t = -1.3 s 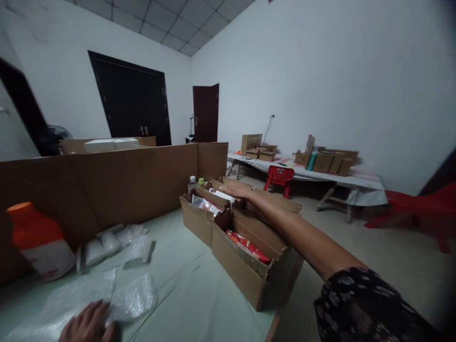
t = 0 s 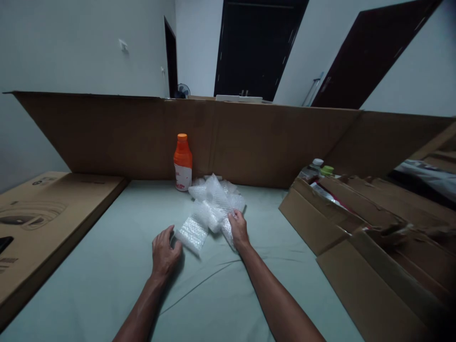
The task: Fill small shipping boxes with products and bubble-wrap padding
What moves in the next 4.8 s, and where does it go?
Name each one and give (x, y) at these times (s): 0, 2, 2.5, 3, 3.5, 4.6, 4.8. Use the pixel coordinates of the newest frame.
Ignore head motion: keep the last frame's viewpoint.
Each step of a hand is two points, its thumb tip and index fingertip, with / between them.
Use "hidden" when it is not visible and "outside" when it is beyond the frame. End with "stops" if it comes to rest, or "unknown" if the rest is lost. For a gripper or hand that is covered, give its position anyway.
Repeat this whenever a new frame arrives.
rectangular bubble-wrap sheet: (191, 234) (215, 319) (220, 333) (219, 320) (221, 322) (227, 325) (225, 321)
bunch of loose bubble-wrap sheets: (222, 207) (230, 221) stops
left hand: (176, 241)/(174, 227) outside outside outside/(202, 325) outside outside/(211, 327) outside/(212, 328)
right hand: (229, 212)/(229, 209) outside (229, 295)/(221, 279) outside/(221, 334) outside outside outside

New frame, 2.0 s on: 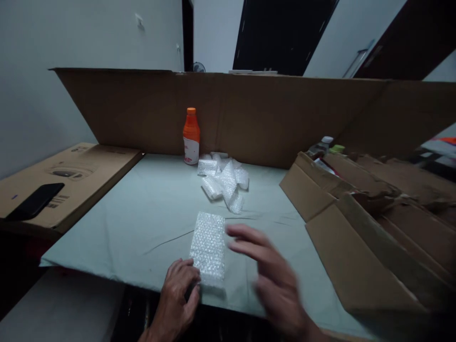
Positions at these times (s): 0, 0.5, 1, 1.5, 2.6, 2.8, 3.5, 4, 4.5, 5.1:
rectangular bubble-wrap sheet: (209, 247) (212, 255) (212, 248) (213, 250) (217, 250) (217, 249) (220, 255) stops
left hand: (193, 287)/(203, 283) (193, 282)/(198, 285) (195, 263)/(199, 247) (191, 278)/(200, 267) (202, 263)/(206, 252) (202, 263)/(206, 252) (204, 275)/(212, 268) (205, 271)/(211, 266) (205, 264)/(211, 261) (200, 262)/(192, 244)
right hand: (241, 284)/(228, 254) (221, 234)/(216, 225) (218, 265)/(212, 256) (225, 270)/(220, 271) (232, 276)/(224, 264) (223, 283)/(216, 274) (229, 275)/(222, 277) (233, 273)/(226, 267) (227, 285)/(221, 270) (234, 272)/(229, 266)

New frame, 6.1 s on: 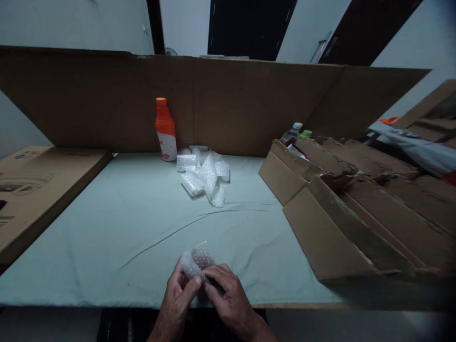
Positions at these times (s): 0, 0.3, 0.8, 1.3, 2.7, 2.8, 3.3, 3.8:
rectangular bubble-wrap sheet: (196, 263) (198, 266) (196, 273) (181, 269) (188, 268) (189, 268) (196, 268) (210, 266)
left hand: (201, 273)/(201, 253) (204, 275)/(205, 258) (205, 277)/(208, 262) (191, 261)/(191, 261) (203, 266)/(196, 267) (204, 267)/(196, 266) (212, 268)/(203, 269) (224, 264)/(215, 269)
right hand: (205, 282)/(199, 279) (206, 284)/(200, 284) (207, 286)/(199, 291) (236, 273)/(229, 274) (306, 282)/(298, 278) (309, 282)/(301, 277) (315, 279)/(305, 274) (324, 286)/(309, 281)

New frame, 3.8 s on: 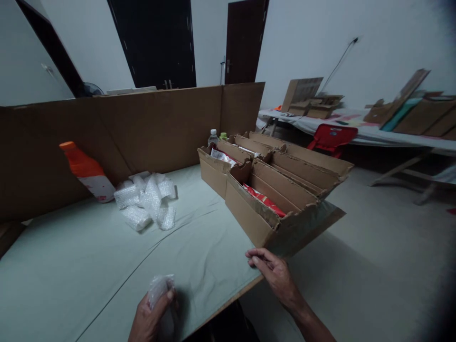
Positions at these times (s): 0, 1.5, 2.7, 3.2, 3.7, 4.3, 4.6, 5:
rectangular bubble-wrap sheet: (162, 295) (183, 254) (215, 188) (222, 194) (147, 288) (106, 256) (100, 303) (142, 282)
small cardboard box with red snack packets: (264, 204) (264, 204) (267, 206) (269, 207) (207, 236) (128, 209) stops
left hand: (173, 286)/(172, 295) (197, 243)/(192, 251) (228, 185)/(224, 179) (232, 194)/(231, 190) (161, 266)/(155, 256) (109, 243)/(95, 238) (98, 280)/(104, 271) (129, 271)/(139, 256)
right hand: (251, 254)/(247, 255) (276, 249)/(270, 252) (290, 235)/(298, 224) (292, 235)/(297, 223) (245, 237)/(239, 218) (161, 199)/(160, 195) (182, 218)/(181, 217) (143, 277)/(141, 276)

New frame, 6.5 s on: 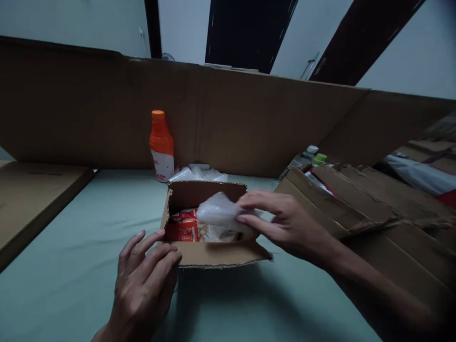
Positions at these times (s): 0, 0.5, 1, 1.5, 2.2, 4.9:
rectangular bubble-wrap sheet: (221, 213) (202, 231) (208, 222) (169, 239) (158, 226) hidden
small cardboard box with red snack packets: (212, 230) (212, 230) (207, 220) (165, 240) (153, 226) hidden
small cardboard box with white snack packet: (324, 202) (324, 202) (324, 202) (324, 202) (324, 202) (300, 265)
left hand: (169, 258)/(180, 256) (161, 254)/(164, 235) (177, 243)/(172, 223) (118, 292)/(109, 263) (120, 267)/(97, 220) (202, 293)/(199, 272)
right hand: (239, 214)/(234, 213) (215, 222)/(210, 223) (244, 245)/(237, 229) (207, 251)/(201, 232) (180, 233)/(188, 215) (397, 332)/(381, 321)

